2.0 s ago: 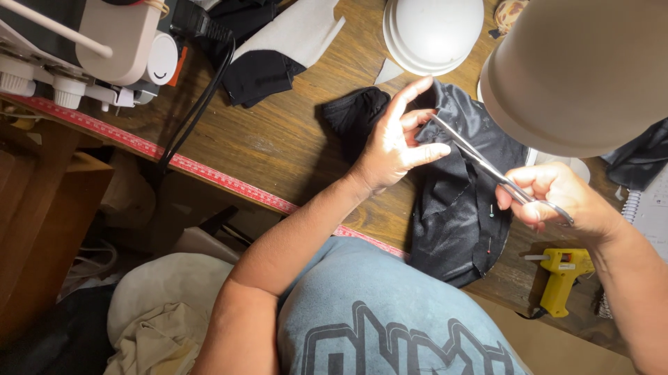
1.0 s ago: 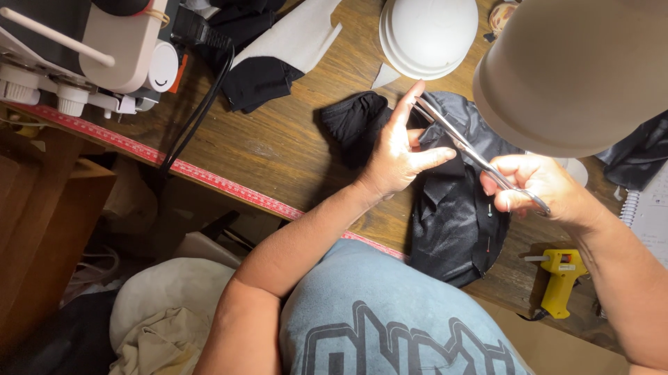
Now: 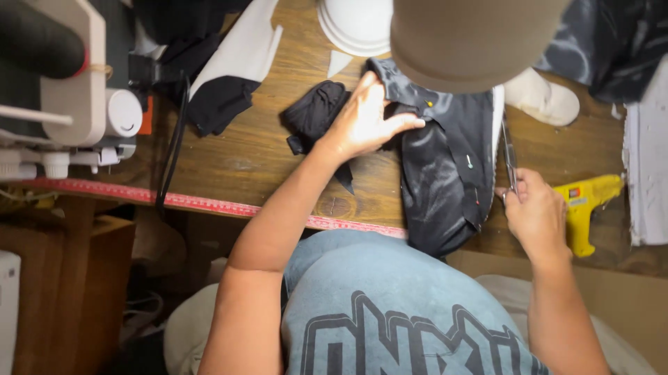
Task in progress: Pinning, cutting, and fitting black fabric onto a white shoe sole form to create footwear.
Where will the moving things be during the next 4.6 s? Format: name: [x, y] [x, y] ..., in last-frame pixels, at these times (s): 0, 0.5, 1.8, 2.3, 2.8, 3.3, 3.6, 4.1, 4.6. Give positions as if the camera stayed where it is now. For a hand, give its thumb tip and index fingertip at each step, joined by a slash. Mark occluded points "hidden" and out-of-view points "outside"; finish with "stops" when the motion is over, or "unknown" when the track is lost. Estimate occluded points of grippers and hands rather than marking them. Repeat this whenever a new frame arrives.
metal scissors: [510, 161] [509, 99] stops
shoe form covered in black fabric: [447, 161] [449, 164] [447, 180] [436, 175] [435, 160] [438, 144] [421, 188] [402, 188] [420, 188]
left hand: [423, 122]/[394, 102] [403, 81]/[374, 97] [475, 97]/[498, 76] [391, 153]/[411, 99] [365, 151]/[383, 134] [362, 146]/[365, 137] [364, 183]/[356, 164] [367, 160]/[356, 113] [367, 151]/[362, 116]
right hand: [510, 194]/[512, 178] [434, 223]/[503, 172] [480, 123]/[497, 107] [468, 176]/[491, 168] [448, 238]/[496, 160] [469, 192]/[501, 140] [496, 209]/[494, 146] [436, 176]/[439, 160] [465, 130]/[465, 126]

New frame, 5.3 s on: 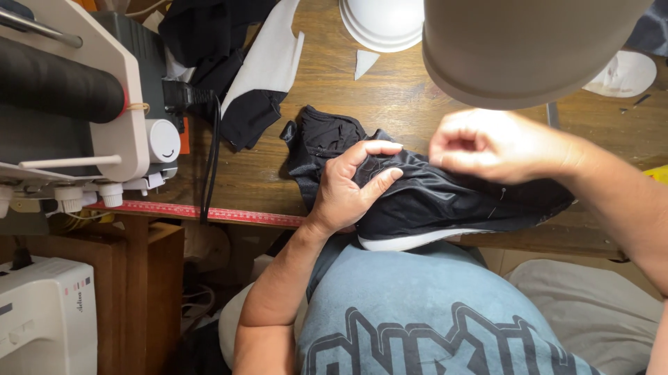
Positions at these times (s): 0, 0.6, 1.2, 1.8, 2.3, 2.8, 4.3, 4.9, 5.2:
shoe form covered in black fabric: [454, 200] [466, 195] [464, 196] [459, 193] [461, 197] [454, 199] [464, 193] [473, 191] [469, 191]
left hand: [399, 170]/[399, 149] [403, 166]/[402, 142] [390, 167]/[388, 135] [378, 152]/[379, 125] [391, 129]/[396, 119] [397, 150]/[412, 128] [382, 123]/[389, 102] [385, 227]/[416, 146] [394, 135]/[377, 117]
right hand: [438, 168]/[446, 170] [478, 123]/[479, 120] [454, 128]/[447, 121] [413, 150]/[414, 150] [610, 90]/[604, 82] [509, 188]/[506, 186] [516, 59]/[542, 67] [479, 231]/[475, 232] [477, 234]/[471, 233]

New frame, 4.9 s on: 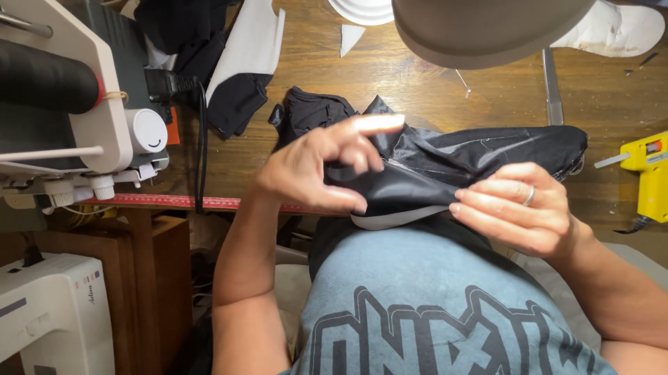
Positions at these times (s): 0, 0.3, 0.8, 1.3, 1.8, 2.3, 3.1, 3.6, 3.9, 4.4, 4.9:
shoe form covered in black fabric: [454, 167] [451, 168] [445, 166] [436, 164] [440, 154] [444, 173] [461, 184] [455, 186] [443, 179] [434, 179] [432, 179]
white-headed sewing pin: [463, 82] [463, 82] [463, 82] [463, 82] [463, 82] [463, 82] [460, 76] [447, 111] [437, 135] [419, 181] [429, 190]
left hand: [366, 209]/[393, 123] [373, 113]/[354, 95] [369, 120]/[380, 117] [377, 108]/[374, 101] [413, 155]/[366, 58] [410, 174]/[387, 83] [412, 171]/[382, 105] [403, 162]/[380, 116] [407, 167]/[380, 114] [398, 160]/[374, 125] [397, 162]/[374, 121]
right hand: [461, 208]/[457, 209] [461, 211]/[454, 211] [466, 153]/[469, 145] [460, 189]/[461, 150] [467, 151]/[482, 114] [477, 177]/[483, 135] [451, 95]/[471, 76] [478, 69]/[483, 75] [466, 198]/[447, 201] [446, 174]/[434, 173] [448, 183]/[447, 180]

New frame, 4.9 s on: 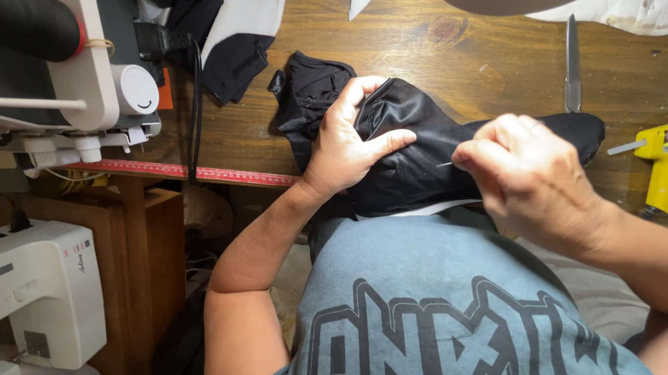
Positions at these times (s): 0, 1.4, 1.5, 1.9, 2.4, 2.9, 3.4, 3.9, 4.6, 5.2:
metal scissors: [573, 92] [573, 92] [573, 92] [573, 92] [572, 94] [548, 193] [611, 181] [583, 154] [566, 160] [556, 164]
shoe form covered in black fabric: [449, 154] [450, 149] [446, 149] [456, 155] [490, 161] [502, 157] [483, 167] [472, 167] [459, 160] [453, 157]
white-headed sewing pin: [446, 165] [411, 151] [426, 151] stops
left hand: [412, 135]/[390, 88] [396, 132]/[387, 78] [391, 117]/[385, 84] [383, 87]/[378, 78] [490, 163]/[493, 150] [507, 157]/[491, 160] [479, 141]/[461, 134] [473, 133]/[456, 130] [471, 122]/[454, 107] [471, 123]/[456, 108]
right hand: [466, 158]/[465, 156] [421, 160]/[423, 149] [441, 163]/[454, 127] [565, 142]/[569, 125] [578, 155]/[585, 120] [542, 227]/[564, 188] [600, 241]/[639, 189] [594, 196]/[611, 141] [581, 213]/[595, 157] [571, 205]/[583, 168]

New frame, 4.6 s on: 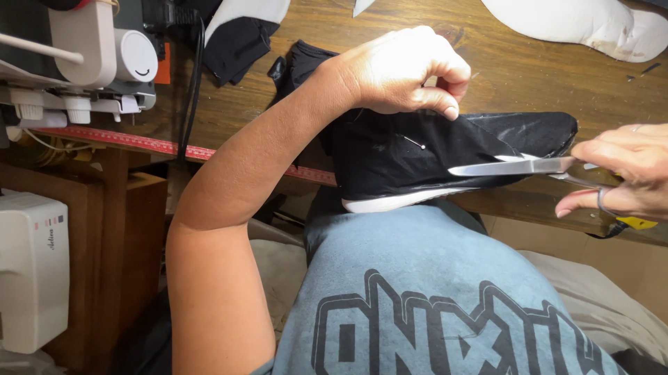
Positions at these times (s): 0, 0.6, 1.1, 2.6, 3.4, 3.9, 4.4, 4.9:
metal scissors: [543, 166] [533, 169] [524, 167] [501, 166] [479, 164] [463, 161] [469, 163] [458, 159]
shoe form covered in black fabric: [444, 154] [438, 150] [439, 147] [435, 140] [433, 136] [433, 133] [432, 125] [424, 115]
left hand: [457, 118]/[442, 102] [457, 118]/[444, 103] [463, 118]/[448, 103] [465, 109]/[455, 98] [465, 109]/[452, 98] [462, 105]/[457, 94] [402, 41]/[395, 31] [399, 29]/[390, 29]
right hand: [553, 218]/[569, 165] [545, 210]/[558, 175] [534, 204]/[552, 172] [506, 213]/[540, 172] [476, 209]/[522, 178] [446, 214]/[500, 182] [455, 215]/[505, 189] [437, 211]/[479, 174]

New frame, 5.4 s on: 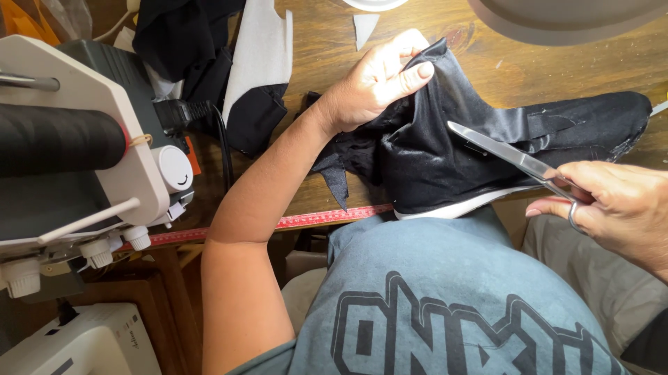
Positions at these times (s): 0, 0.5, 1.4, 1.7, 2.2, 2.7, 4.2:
metal scissors: [532, 168] [512, 164] [501, 168] [487, 160] [483, 158] [480, 154] [466, 141]
shoe form covered in black fabric: [491, 146] [496, 147] [499, 147] [499, 147] [500, 146] [501, 145] [515, 138]
left hand: [431, 67]/[423, 71] [430, 71]/[441, 69] [434, 124]/[457, 41] [447, 112]/[462, 31] [436, 116]/[462, 35] [443, 116]/[465, 36] [430, 107]/[431, 19]
right hand: [527, 212]/[558, 185] [499, 220]/[537, 182] [486, 224]/[517, 185] [471, 222]/[511, 191] [466, 216]/[506, 184] [463, 207]/[495, 172] [446, 204]/[500, 181]

